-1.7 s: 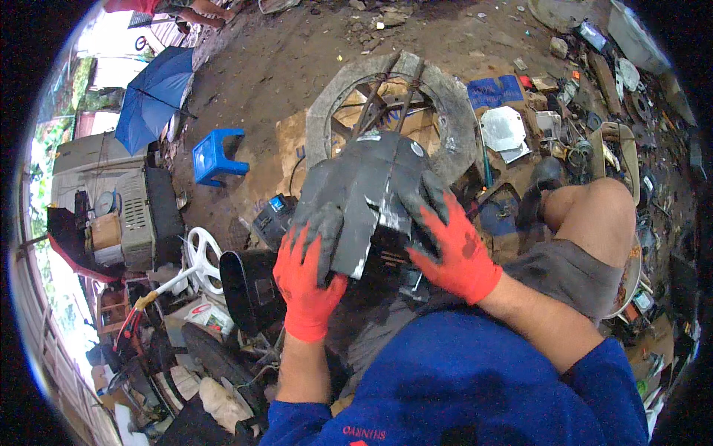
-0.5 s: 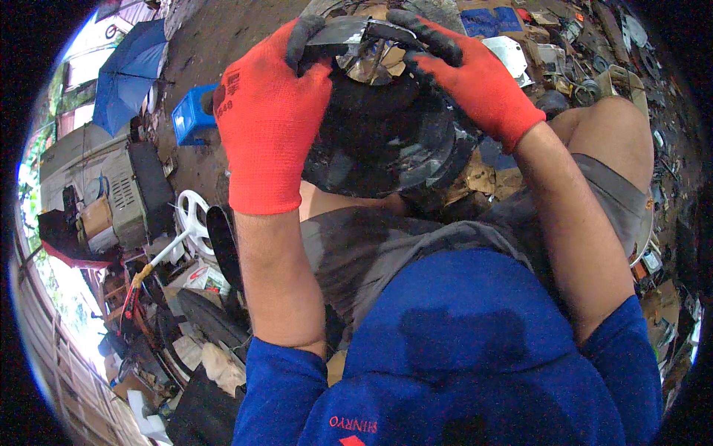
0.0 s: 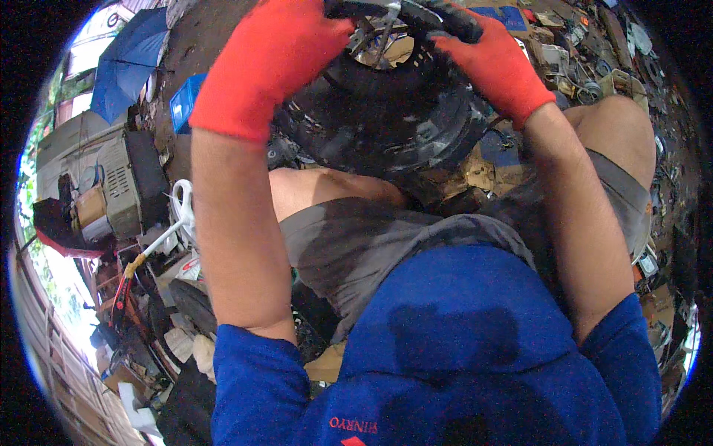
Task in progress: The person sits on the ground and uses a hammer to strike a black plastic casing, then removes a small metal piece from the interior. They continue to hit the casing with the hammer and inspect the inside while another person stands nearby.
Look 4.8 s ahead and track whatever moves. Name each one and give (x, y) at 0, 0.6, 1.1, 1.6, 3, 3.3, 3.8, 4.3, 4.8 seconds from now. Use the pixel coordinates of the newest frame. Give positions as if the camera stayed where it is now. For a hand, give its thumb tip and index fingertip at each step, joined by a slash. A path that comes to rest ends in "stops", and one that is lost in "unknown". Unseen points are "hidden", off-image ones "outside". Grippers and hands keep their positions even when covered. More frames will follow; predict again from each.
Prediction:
black plastic casing: (379, 87) (374, 76) (377, 87) (361, 96) (365, 52) (362, 54) (388, 36) (379, 47) (381, 45)
pick hammer with reddish handle: (486, 126) (486, 126) (486, 126) (486, 126) (486, 126) (478, 119) (519, 116) hidden hidden
left hand: (344, 21)/outside outside (327, 44)/(337, 5) (315, 136)/(297, 85) (317, 105)/(290, 93) (302, 114)/(278, 89) (316, 84)/(319, 37) (311, 37)/(296, 29) (316, 27)/(296, 25)
right hand: (438, 36)/(426, 21) (437, 23)/(425, 13) (422, 64)/(431, 18) (418, 115)/(422, 50) (484, 142)/(496, 150) (467, 134)/(478, 142) (510, 108)/(502, 111) (608, 117)/(619, 72) (620, 109)/(621, 83)

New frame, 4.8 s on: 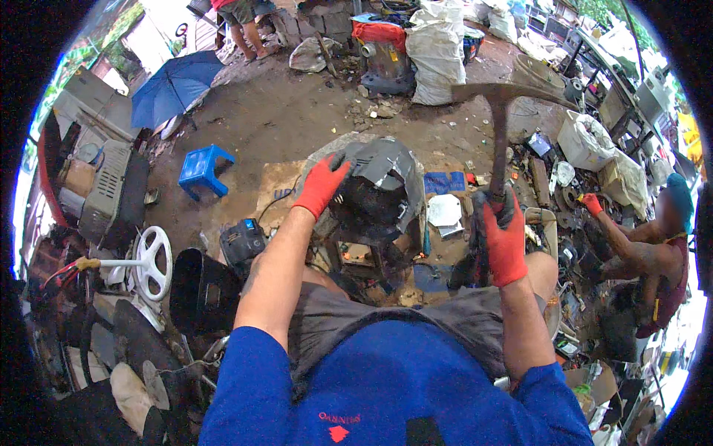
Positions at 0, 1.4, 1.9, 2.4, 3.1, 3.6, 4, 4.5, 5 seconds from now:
black plastic casing: (373, 187) (340, 193) (392, 191) (387, 188) (389, 187) (385, 185) (387, 184) (395, 180) (393, 191)
pick hammer with reddish handle: (498, 158) (470, 246) (457, 234) (437, 218) (475, 204) (470, 197) (478, 234) (476, 229) (591, 178)
left hand: (347, 164)/(333, 157) (362, 158)/(367, 148) (415, 156)/(413, 143) (381, 146)/(368, 135) (371, 152)/(360, 137) (371, 144)/(361, 134) (391, 139)/(375, 129) (379, 142)/(372, 129) (385, 143)/(375, 133)
right hand: (477, 209)/(481, 199) (467, 280)/(466, 270) (459, 287)/(463, 277) (435, 262)/(442, 256) (449, 259)/(445, 242) (471, 258)/(460, 253) (470, 280)/(479, 263) (459, 248)/(468, 233) (542, 227)/(549, 211)

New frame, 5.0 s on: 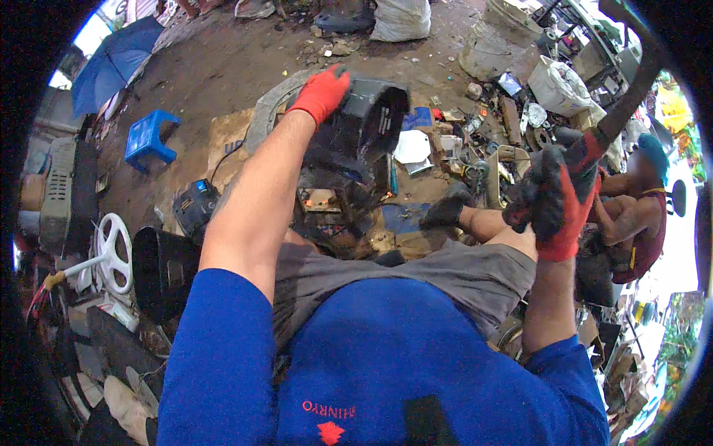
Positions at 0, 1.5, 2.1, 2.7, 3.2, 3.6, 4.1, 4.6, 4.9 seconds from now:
black plastic casing: (354, 128) (361, 120) (323, 118) (278, 112) (261, 151) (236, 149) (318, 98) (310, 122) (317, 126)
pick hammer with reddish handle: (610, 123) (453, 195) (578, 121) (408, 156) (400, 197) (378, 209) stops
left hand: (342, 75)/(331, 67) (339, 58)/(334, 66) (314, 70)/(319, 67) (258, 93)/(252, 81) (220, 172)/(210, 162) (224, 184)/(225, 172) (300, 135)/(317, 128) (322, 163)/(341, 157) (283, 225)/(282, 228)
right hand: (539, 167)/(544, 150) (448, 180)/(450, 167) (558, 127)/(550, 113) (401, 191)/(408, 190) (403, 193)/(407, 196) (391, 178)/(401, 166) (374, 137)/(389, 85) (353, 138)/(359, 92) (356, 137)/(365, 93)

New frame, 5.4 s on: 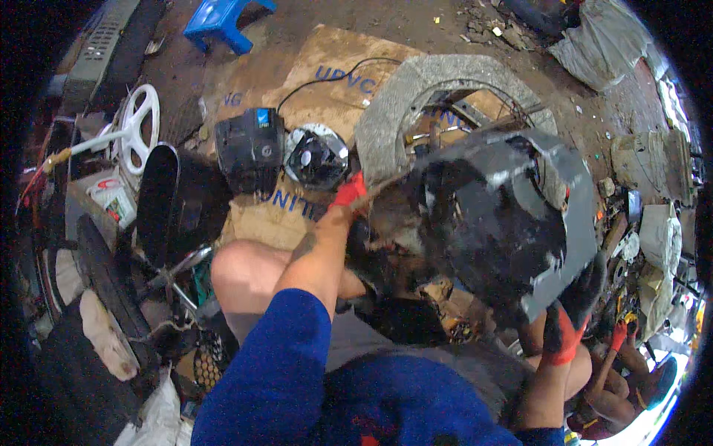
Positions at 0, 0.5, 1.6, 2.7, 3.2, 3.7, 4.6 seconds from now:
black plastic casing: (507, 223) (509, 238) (511, 213) stops
dark gray plastic fragment: hidden hidden (404, 368) (446, 411) (438, 400) (443, 414) (449, 421)
left hand: (376, 191)/(371, 179) (385, 197)/(382, 193) (403, 389)/(421, 357) (435, 421)/(458, 400) (443, 399)/(439, 381) (441, 410)/(447, 393) (431, 432)/(454, 423)
right hand: (553, 292)/(594, 256) (563, 315)/(579, 293) (474, 420)/(498, 383) (459, 423)/(456, 397) (455, 408)/(467, 387) (467, 421)/(462, 403) (465, 419)/(459, 399)

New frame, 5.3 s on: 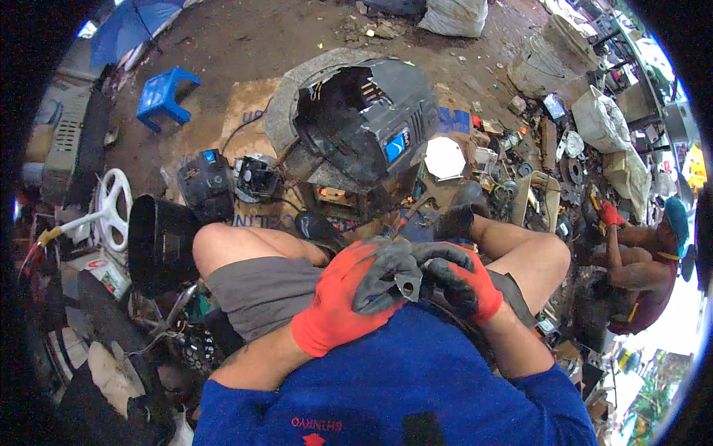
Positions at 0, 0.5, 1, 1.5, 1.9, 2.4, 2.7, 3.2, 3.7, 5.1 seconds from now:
dark gray plastic fragment: (408, 283) (353, 261) (313, 253) (322, 265) (334, 268) (351, 264) (362, 267) (364, 279) (361, 275) (386, 257)
small gray plastic shard: hidden (381, 246) (364, 257) (395, 280) (408, 248) hidden hidden hidden hidden hidden
left hand: (397, 297)/(390, 251) (344, 275)/(329, 237) (294, 247)/(308, 237) (298, 262)/(324, 250) (307, 266)/(327, 265) (328, 262)/(336, 245) (348, 271)/(350, 252) (360, 295)/(354, 267) (353, 279)/(354, 259) (360, 271)/(386, 257)
right hand: (437, 267)/(417, 257) (386, 256)/(372, 236) (378, 284)/(358, 234) (402, 306)/(377, 266) (405, 264)/(405, 230) (378, 303)/(380, 268) (385, 288)/(388, 261) (394, 295)/(392, 273) (395, 301)/(395, 270) (406, 265)/(400, 247)

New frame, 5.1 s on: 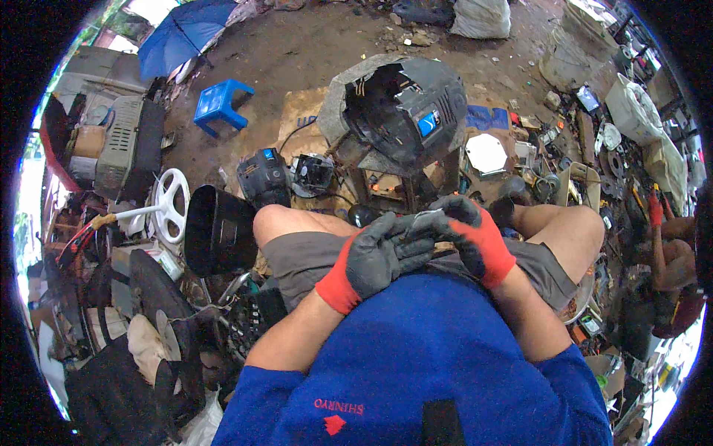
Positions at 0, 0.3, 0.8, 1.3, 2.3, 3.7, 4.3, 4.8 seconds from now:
dark gray plastic fragment: (423, 219) (433, 213) (442, 207) (439, 212) (434, 220) (425, 215) (428, 209) (454, 203)
small brass insert: hidden (404, 231) (410, 229) (406, 229) (345, 161) (371, 174) (389, 199) hidden
left hand: (400, 227)/(424, 219) (399, 229)/(421, 213) (412, 240)/(415, 215) (406, 238)/(409, 221) (351, 166)/(346, 147) (369, 193)/(365, 163) (389, 213)/(390, 195) (402, 195)/(388, 165)
right hand: (441, 225)/(437, 211) (448, 221)/(435, 212) (450, 235)/(439, 205) (456, 214)/(441, 209) (451, 209)/(437, 211) (447, 222)/(435, 213) (445, 222)/(440, 207) (458, 202)/(455, 195)

